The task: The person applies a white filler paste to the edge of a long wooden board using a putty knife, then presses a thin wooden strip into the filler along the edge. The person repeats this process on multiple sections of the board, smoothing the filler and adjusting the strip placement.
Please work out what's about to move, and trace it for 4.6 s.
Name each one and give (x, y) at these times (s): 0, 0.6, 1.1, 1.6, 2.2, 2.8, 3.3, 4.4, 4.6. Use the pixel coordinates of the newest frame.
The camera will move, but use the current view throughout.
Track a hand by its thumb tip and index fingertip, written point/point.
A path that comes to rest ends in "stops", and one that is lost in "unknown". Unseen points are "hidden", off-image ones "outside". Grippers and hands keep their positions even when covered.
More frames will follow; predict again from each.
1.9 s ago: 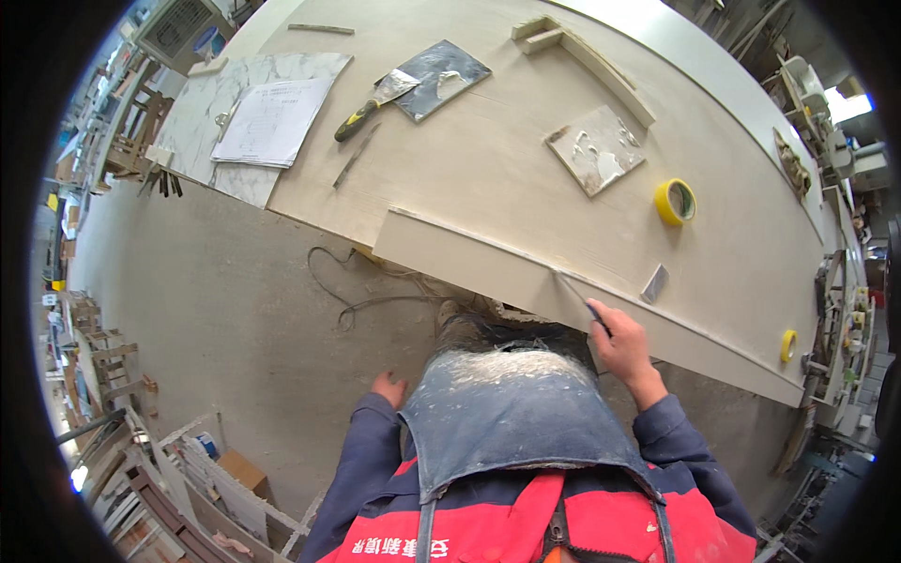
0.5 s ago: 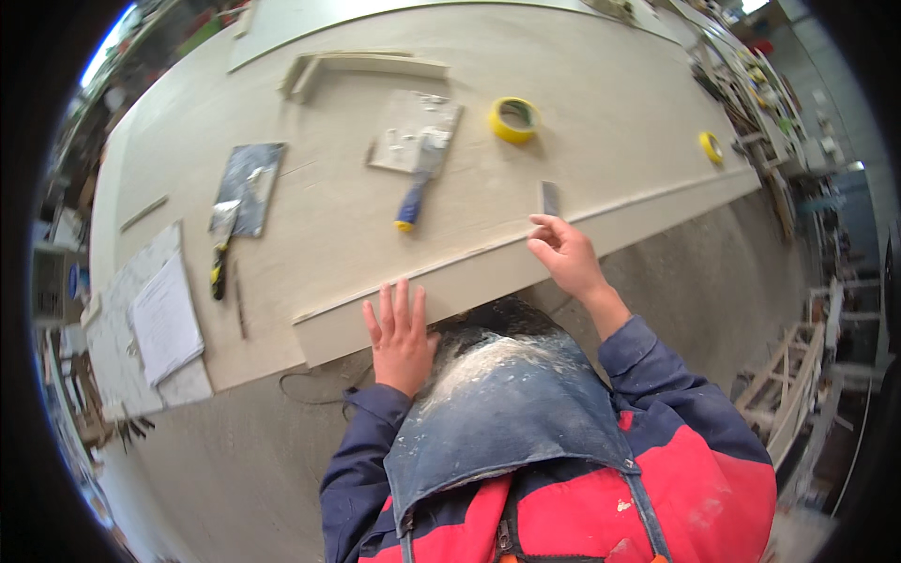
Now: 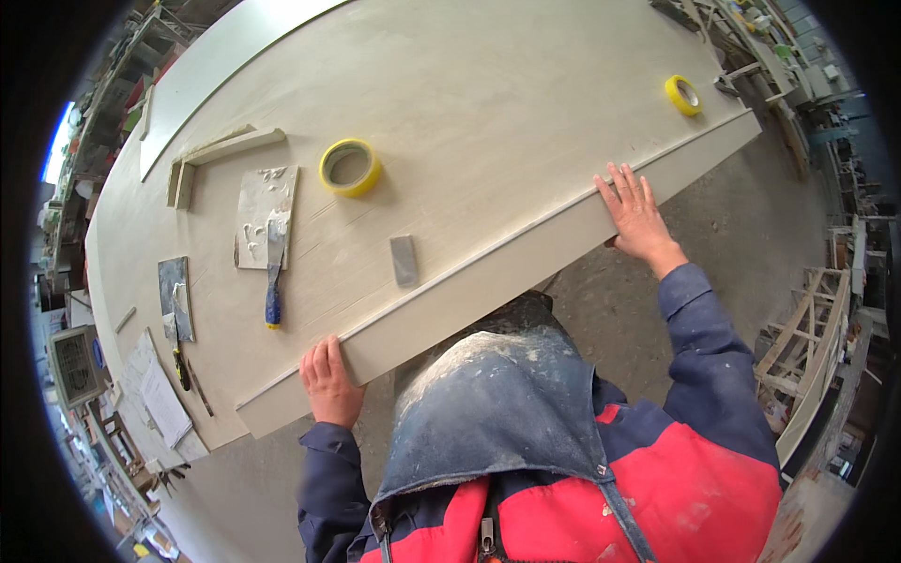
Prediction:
long white board: (486, 281) (515, 250) (511, 250) (489, 281) (529, 253) (548, 247) (558, 242) (461, 298) (465, 296)
left hand: (361, 376)/(332, 337) (335, 350)/(325, 335) (358, 326)/(331, 338) (391, 333)/(360, 336) (382, 385)/(347, 346) (343, 371)/(330, 340) (373, 389)/(342, 349) (324, 389)/(328, 386) (328, 397)/(334, 391)
right hand: (611, 242)/(595, 179) (632, 163)/(641, 149) (612, 167)/(640, 160) (623, 185)/(647, 171) (596, 189)/(620, 180) (599, 206)/(623, 195) (676, 148)/(684, 150) (677, 177)/(667, 180) (671, 179)/(658, 182)

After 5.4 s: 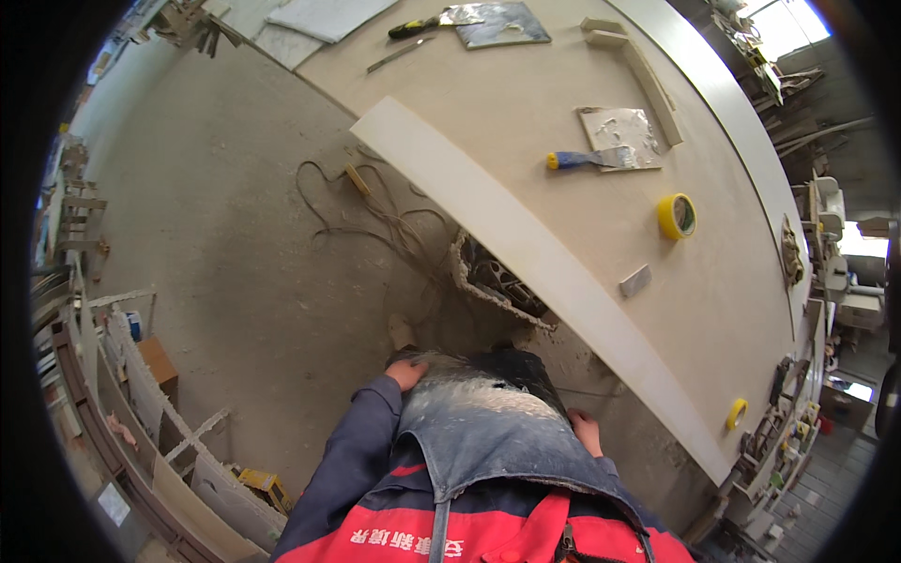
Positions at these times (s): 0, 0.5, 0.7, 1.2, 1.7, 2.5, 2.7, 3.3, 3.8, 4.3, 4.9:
bunch of metal spring clamps: hidden hidden hidden hidden (495, 265) (508, 255) (502, 258) (507, 300) (447, 326) (446, 324) (447, 339)
left hand: (426, 365)/(412, 362) (416, 400)/(408, 386) (417, 394)/(409, 380) (414, 383)/(412, 378) (417, 382)/(415, 378) (417, 382)/(417, 374) (417, 380)/(418, 372) (457, 342)/(442, 328) (447, 325)/(434, 322) (442, 318)/(439, 324) (442, 328)/(441, 330)
right hand: (565, 418)/(566, 414) (514, 328)/(522, 329) (511, 291)/(520, 286) (501, 274)/(508, 263) (490, 283)/(492, 271) (512, 270)/(515, 260) (507, 273)/(514, 262) (505, 305)/(512, 296) (450, 338)/(455, 326) (462, 328)/(461, 317) (504, 255)/(521, 237)

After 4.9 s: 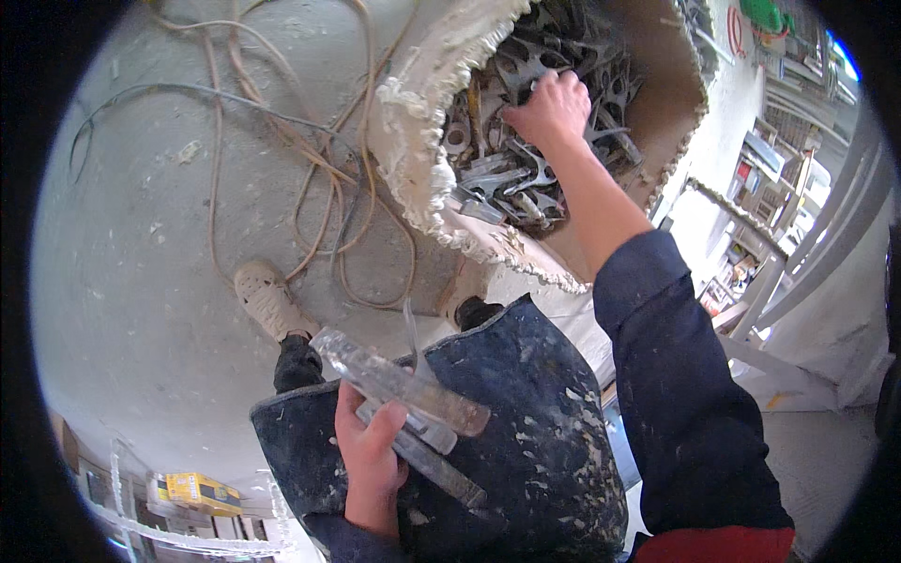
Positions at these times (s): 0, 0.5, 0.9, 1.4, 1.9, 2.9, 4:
bunch of metal spring clamps: (404, 405) outside hidden hidden hidden hidden hidden
metal spring clamp: (528, 70) (446, 536) hidden (851, 410) (856, 408) (845, 423) (845, 423)
left hand: (391, 406)/(370, 357) outside/(223, 516) unknown
right hand: (508, 113)/(555, 80) outside/(477, 494) unknown

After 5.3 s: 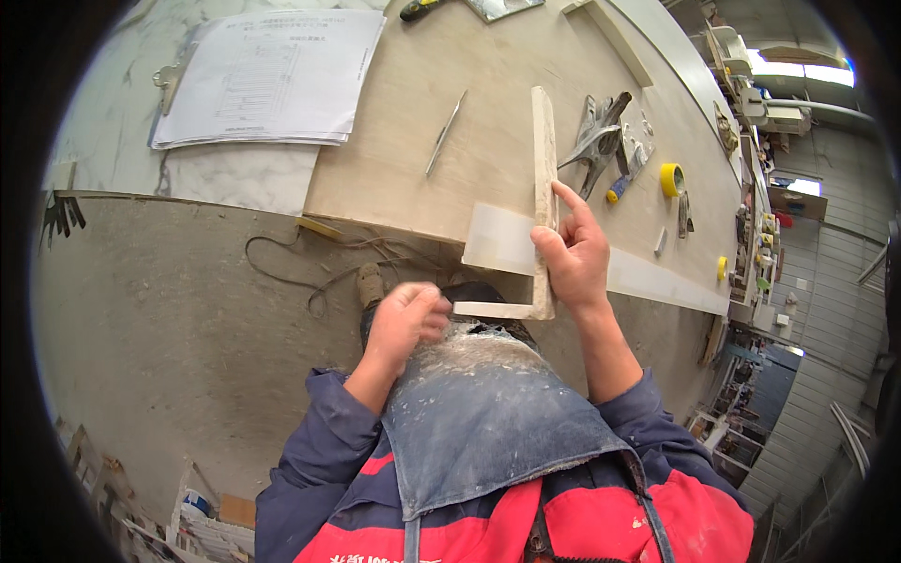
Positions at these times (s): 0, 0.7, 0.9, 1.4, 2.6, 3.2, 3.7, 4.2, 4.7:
L-shaped stone jig: (543, 211) (530, 222) (514, 209) (519, 208) (501, 192) (494, 189) (506, 180) (484, 176) (415, 158)
metal spring clamp: (588, 152) (588, 152) (588, 152) (588, 152) (588, 152) (588, 152) (588, 152) (610, 172) (481, 328)
left hand: (436, 288)/(443, 284) (453, 300)/(450, 254) (453, 327)/(458, 294) (452, 334)/(454, 307) (489, 273)/(470, 252) (487, 270)/(471, 254) (477, 271)/(461, 252) (455, 263)/(441, 247) (433, 262)/(422, 242)
right hand: (535, 232)/(555, 186) (515, 241)/(537, 199) (503, 232)/(524, 194) (506, 220)/(527, 185) (481, 202)/(512, 169) (479, 204)/(512, 173) (534, 186)/(576, 171) (612, 188)/(595, 168) (496, 346)/(507, 307)

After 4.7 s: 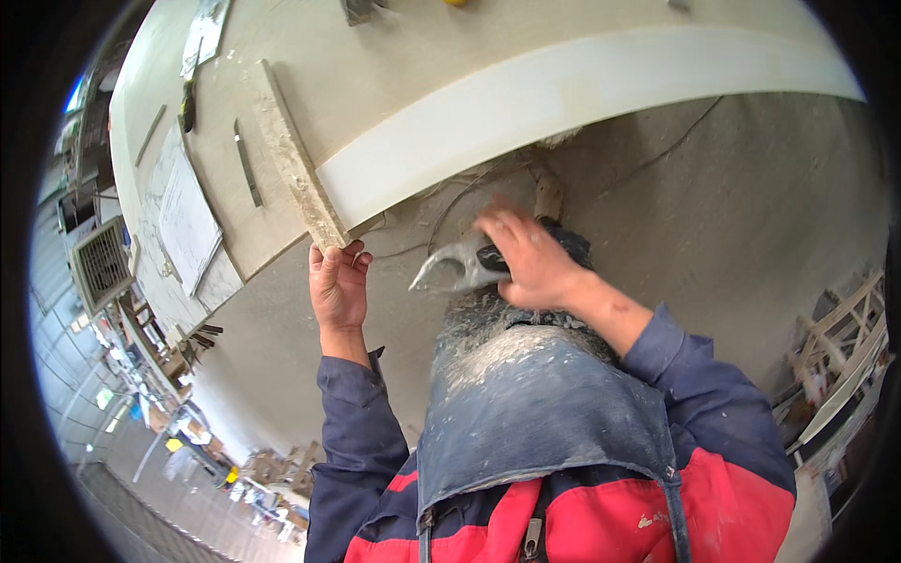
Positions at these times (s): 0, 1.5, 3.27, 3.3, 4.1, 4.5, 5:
L-shaped stone jig: (298, 162) (276, 164) (310, 136) (310, 131) (315, 124) (315, 120) (316, 113)
metal spring clamp: hidden hidden (420, 83) (350, 170) (315, 255) (321, 237) (297, 263)
metal spring clamp: (458, 266) (382, 220) hidden hidden hidden hidden hidden
left hand: (331, 250)/(329, 231) (309, 241)/(324, 224) (347, 126)/(340, 99) (348, 127)/(343, 101) (357, 125)/(372, 103) (364, 123)/(377, 100) (371, 110)/(371, 74)
right hand: (503, 274)/(477, 225) (419, 215)/(407, 172) (509, 242)/(514, 86) (458, 285)/(474, 137) (338, 255)/(364, 257) (343, 237)/(371, 246) (349, 276)/(379, 264)

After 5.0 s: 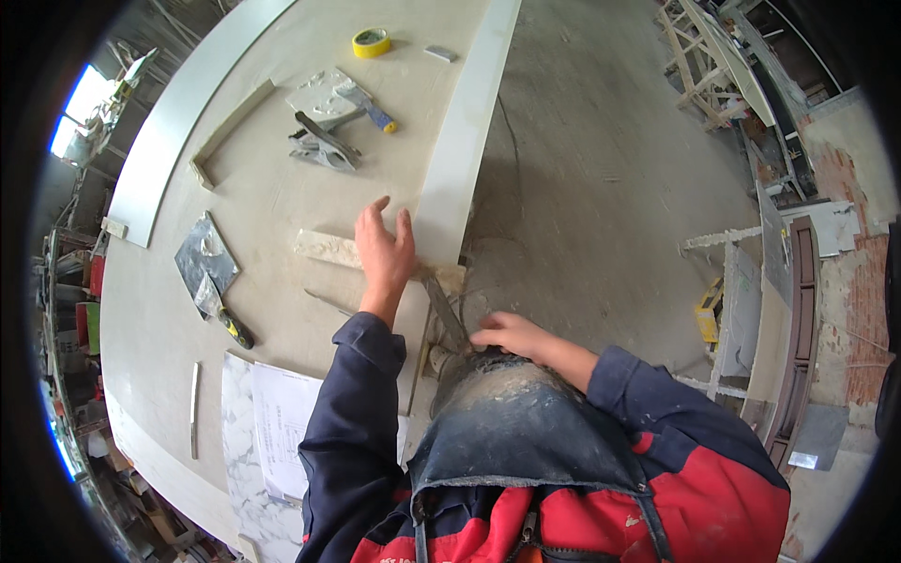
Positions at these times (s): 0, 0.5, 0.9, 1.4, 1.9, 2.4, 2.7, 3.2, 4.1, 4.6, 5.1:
L-shaped stone jig: (359, 255) (360, 225) (362, 201) stops
L-shaped stone jig: (228, 127) (228, 127) (228, 127) (228, 127) (213, 144) outside outside outside outside outside outside
bunch of metal spring clamps: (322, 144) (303, 150) (274, 194) (406, 191) (417, 177) (412, 164) (465, 28) outside outside outside outside
left hand: (398, 213)/(379, 199) (328, 164)/(308, 179) (290, 221)/(291, 217) (427, 210)/(414, 206) (448, 187)/(432, 200) (420, 189)/(401, 202) (464, 42)/(443, 49) outside outside outside outside
right hand: (472, 337)/(477, 327) (558, 268)/(552, 264) (568, 159)/(560, 157) (378, 86)/(367, 87) (259, 117)/(261, 106) outside outside outside outside outside outside

